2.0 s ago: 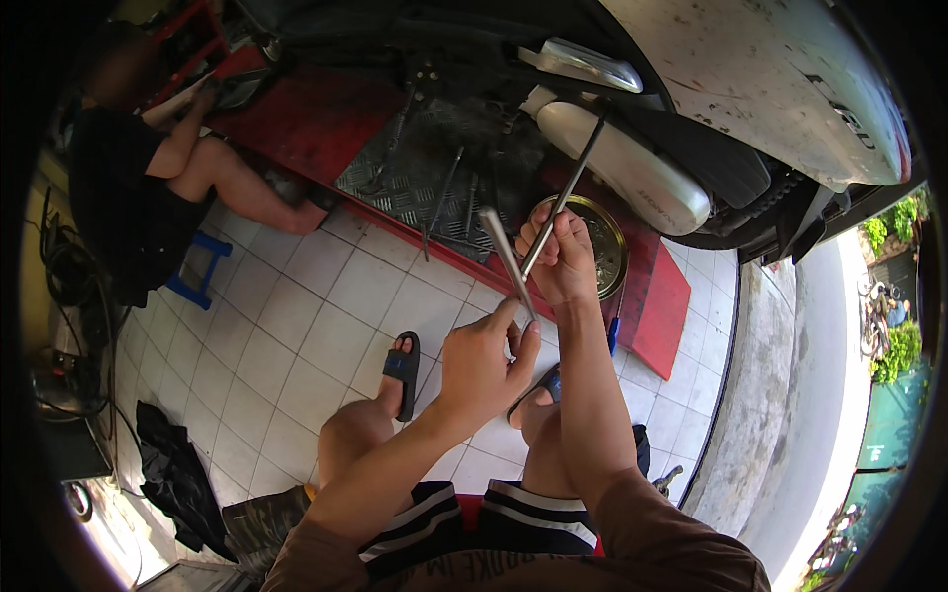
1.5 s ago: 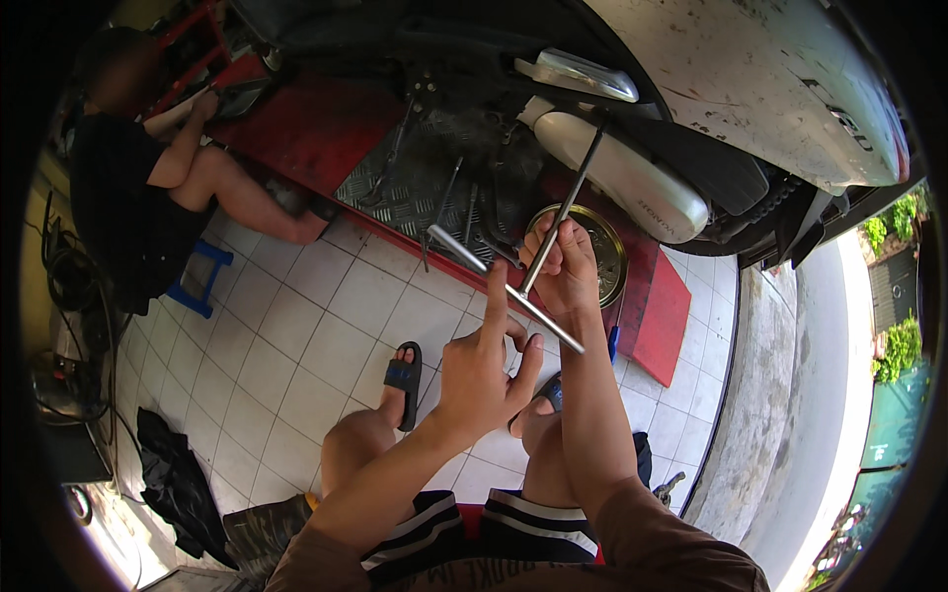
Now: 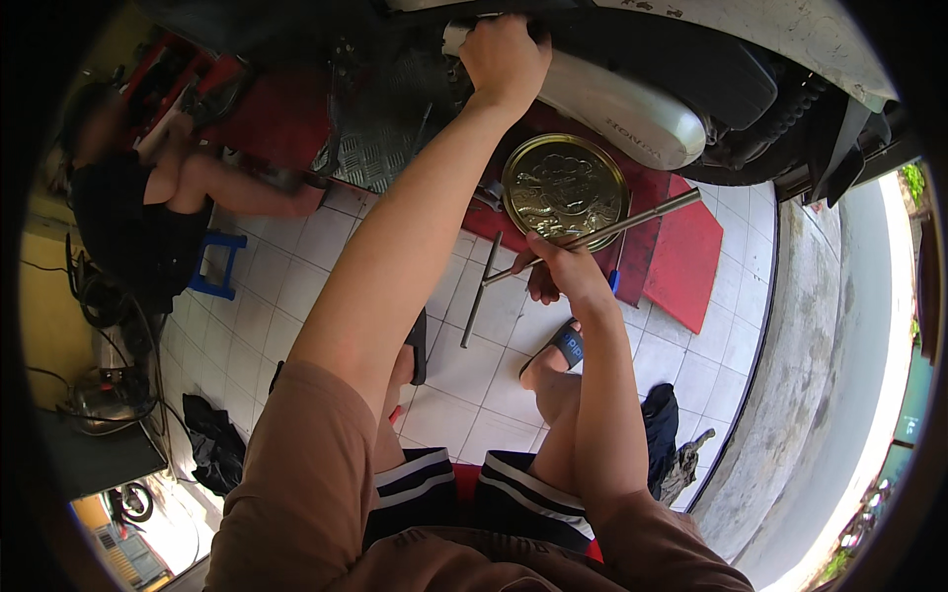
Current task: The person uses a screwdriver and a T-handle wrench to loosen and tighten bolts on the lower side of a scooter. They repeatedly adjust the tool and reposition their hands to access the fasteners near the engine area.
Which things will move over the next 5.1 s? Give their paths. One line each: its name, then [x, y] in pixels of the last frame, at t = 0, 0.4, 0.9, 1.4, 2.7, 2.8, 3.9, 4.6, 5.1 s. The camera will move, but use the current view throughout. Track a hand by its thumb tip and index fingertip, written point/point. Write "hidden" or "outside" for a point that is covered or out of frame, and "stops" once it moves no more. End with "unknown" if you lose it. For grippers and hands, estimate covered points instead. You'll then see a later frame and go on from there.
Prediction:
metal T-handle wrench: [581, 243] [585, 246] [571, 239] [462, 199] [421, 168] [420, 168] [417, 168] [381, 157] [371, 155]
left hand: [545, 33]/[528, 27] [563, 138]/[554, 136] [515, 293]/[502, 324] [485, 297]/[449, 289] [438, 246]/[407, 220] [439, 247]/[408, 220] [433, 244]/[399, 214] [377, 195]/[359, 183] [377, 156]/[352, 203]
right hand: [534, 231]/[518, 268] [538, 241]/[529, 279] [536, 235]/[548, 273] [471, 133]/[465, 175] [435, 131]/[424, 155] [435, 130]/[425, 155] [431, 135]/[415, 149] [448, 142]/[415, 141] [459, 163]/[433, 168]

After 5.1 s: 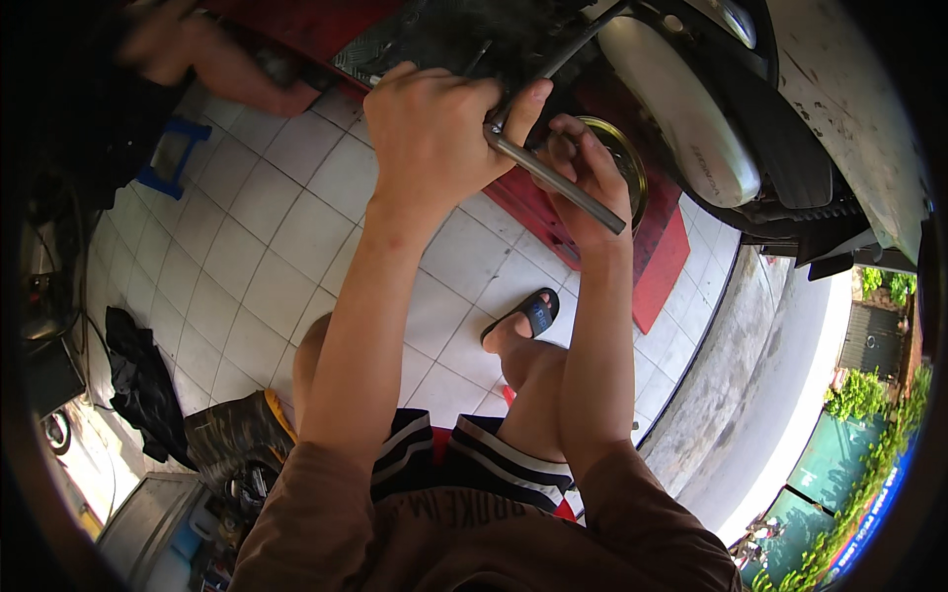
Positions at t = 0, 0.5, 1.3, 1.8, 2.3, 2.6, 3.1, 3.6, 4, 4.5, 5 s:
metal T-handle wrench: [536, 83] [506, 78] [514, 92] [512, 95] [511, 85] [510, 79] [544, 98] [547, 94] [539, 89] [531, 84] [542, 94]
left hand: [548, 89]/[472, 123] [459, 67]/[485, 136] [451, 156]/[421, 110] [451, 153]/[451, 149] [460, 164]/[452, 75] [457, 160]/[458, 72] [522, 247]/[532, 218] [458, 160]/[455, 138] [518, 222]/[559, 179] [484, 165]/[467, 176] [508, 183]/[479, 108]
right hand: [589, 131]/[554, 121] [566, 120]/[512, 103] [537, 94]/[500, 100] [512, 113]/[486, 108] [518, 100]/[486, 95] [514, 97]/[489, 87] [553, 105]/[527, 101] [567, 96]/[526, 90] [549, 98]/[514, 83] [520, 110]/[496, 99] [542, 116]/[509, 115]

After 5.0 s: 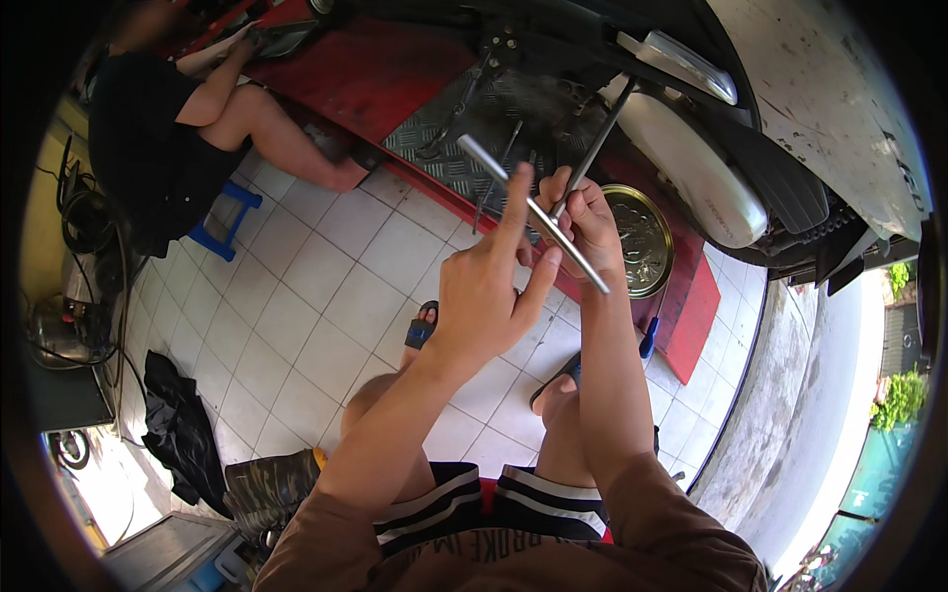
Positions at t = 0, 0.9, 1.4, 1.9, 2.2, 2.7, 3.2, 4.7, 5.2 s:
left hand: [557, 253]/[530, 193] [568, 287]/[541, 232] [587, 286]/[564, 215] [540, 254]/[527, 206] [545, 247]/[533, 264] [545, 271]/[514, 192] [551, 268]/[532, 211] [570, 307]/[580, 257] [574, 302]/[590, 270]
right hand: [578, 196]/[552, 196] [606, 168]/[575, 176] [597, 166]/[571, 173] [601, 166]/[580, 172] [570, 191]/[552, 193] [571, 189]/[553, 200] [588, 176]/[563, 189] [601, 175]/[574, 171] [608, 166]/[582, 165]

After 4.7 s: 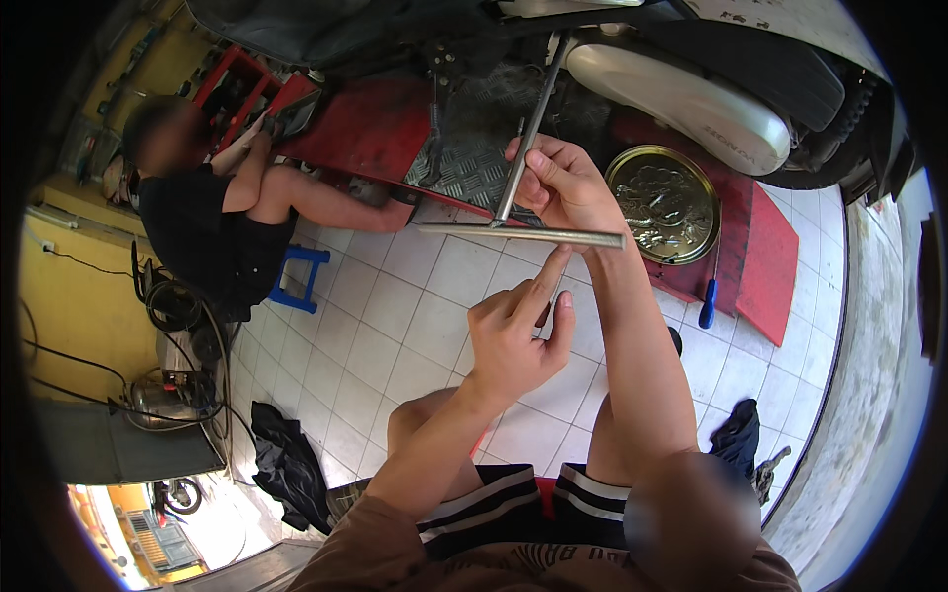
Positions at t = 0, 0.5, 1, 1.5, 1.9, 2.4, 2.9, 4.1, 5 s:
metal T-handle wrench: [523, 154] [532, 161] [524, 167] [566, 172] [625, 262] [691, 327] [692, 320] [663, 297] [589, 215]
left hand: [555, 292]/[541, 239] [557, 287]/[562, 250] [522, 235]/[511, 258] [552, 233]/[543, 275] [602, 377]/[575, 367] [666, 423]/[648, 420] [659, 410]/[654, 407] [650, 380]/[640, 384] [560, 274]/[562, 279]
right hand: [531, 150]/[507, 157] [545, 136]/[522, 147] [531, 139]/[520, 134] [569, 41]/[575, 35] [606, 121]/[618, 98] [680, 245]/[681, 232] [683, 239]/[683, 228] [673, 245]/[666, 250] [573, 147]/[552, 147]

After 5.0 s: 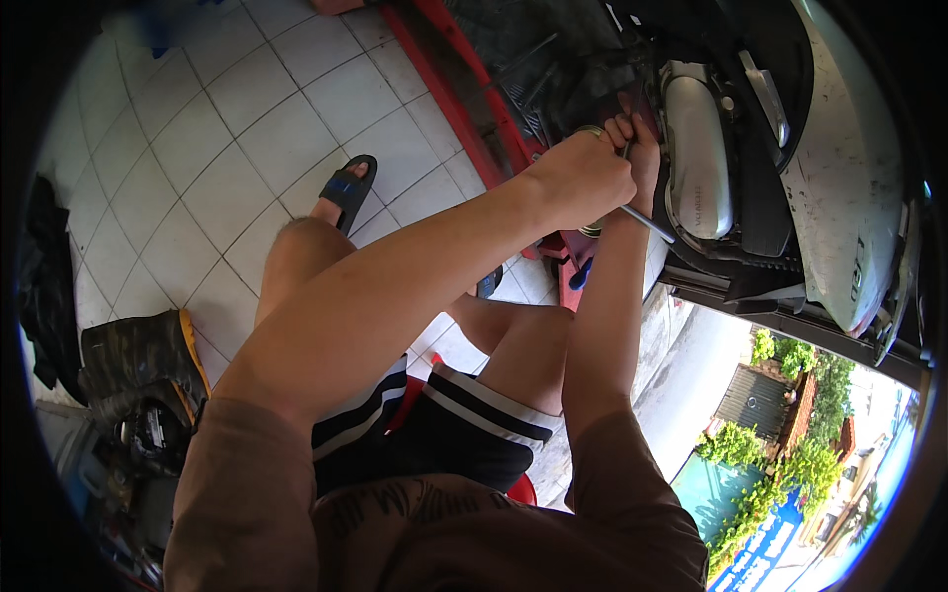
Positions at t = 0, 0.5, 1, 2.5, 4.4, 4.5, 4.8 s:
metal T-handle wrench: [625, 166] [635, 154] [627, 132] [597, 104] [613, 89] [612, 89] [621, 83]
left hand: [587, 188]/[585, 192] [597, 169]/[594, 173] [610, 149]/[611, 140] [581, 95]/[604, 128] [594, 169]/[597, 126] [602, 168]/[608, 118] [569, 133]/[539, 69]
right hand: [636, 114]/[620, 96] [646, 105]/[638, 92] [640, 92]/[638, 79] [601, 93]/[582, 91] [621, 80]/[594, 72] [618, 79]/[593, 70] [621, 79]/[599, 65]

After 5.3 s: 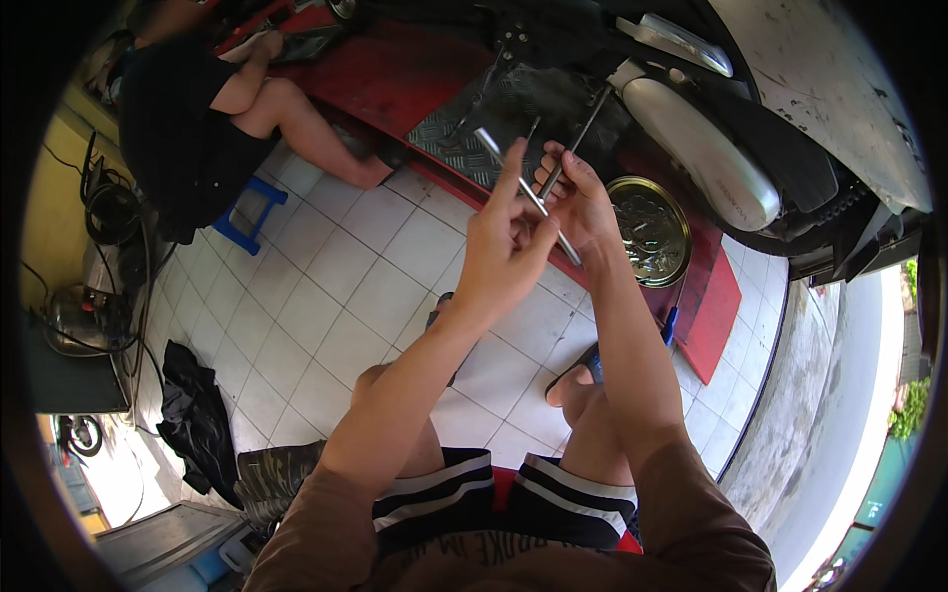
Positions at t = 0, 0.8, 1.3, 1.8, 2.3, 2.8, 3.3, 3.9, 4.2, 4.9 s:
metal T-handle wrench: [557, 172] [552, 171] [565, 167] [564, 166] [553, 161] [542, 172] [539, 161] [556, 156] [536, 155] [528, 166]
left hand: [546, 223]/[527, 165] [561, 237]/[545, 182] [555, 242]/[538, 212] [573, 271]/[576, 250] [506, 200]/[495, 158] [550, 239]/[544, 209] [568, 254]/[562, 202] [551, 229]/[573, 188] [505, 196]/[496, 142] [542, 229]/[533, 224]
right hand: [563, 149]/[540, 147] [568, 143]/[542, 137] [578, 143]/[552, 134] [577, 141]/[551, 131] [589, 135]/[550, 131] [553, 150]/[516, 145] [561, 136]/[517, 133] [574, 131]/[533, 126] [570, 133]/[532, 129] [540, 140]/[499, 148]

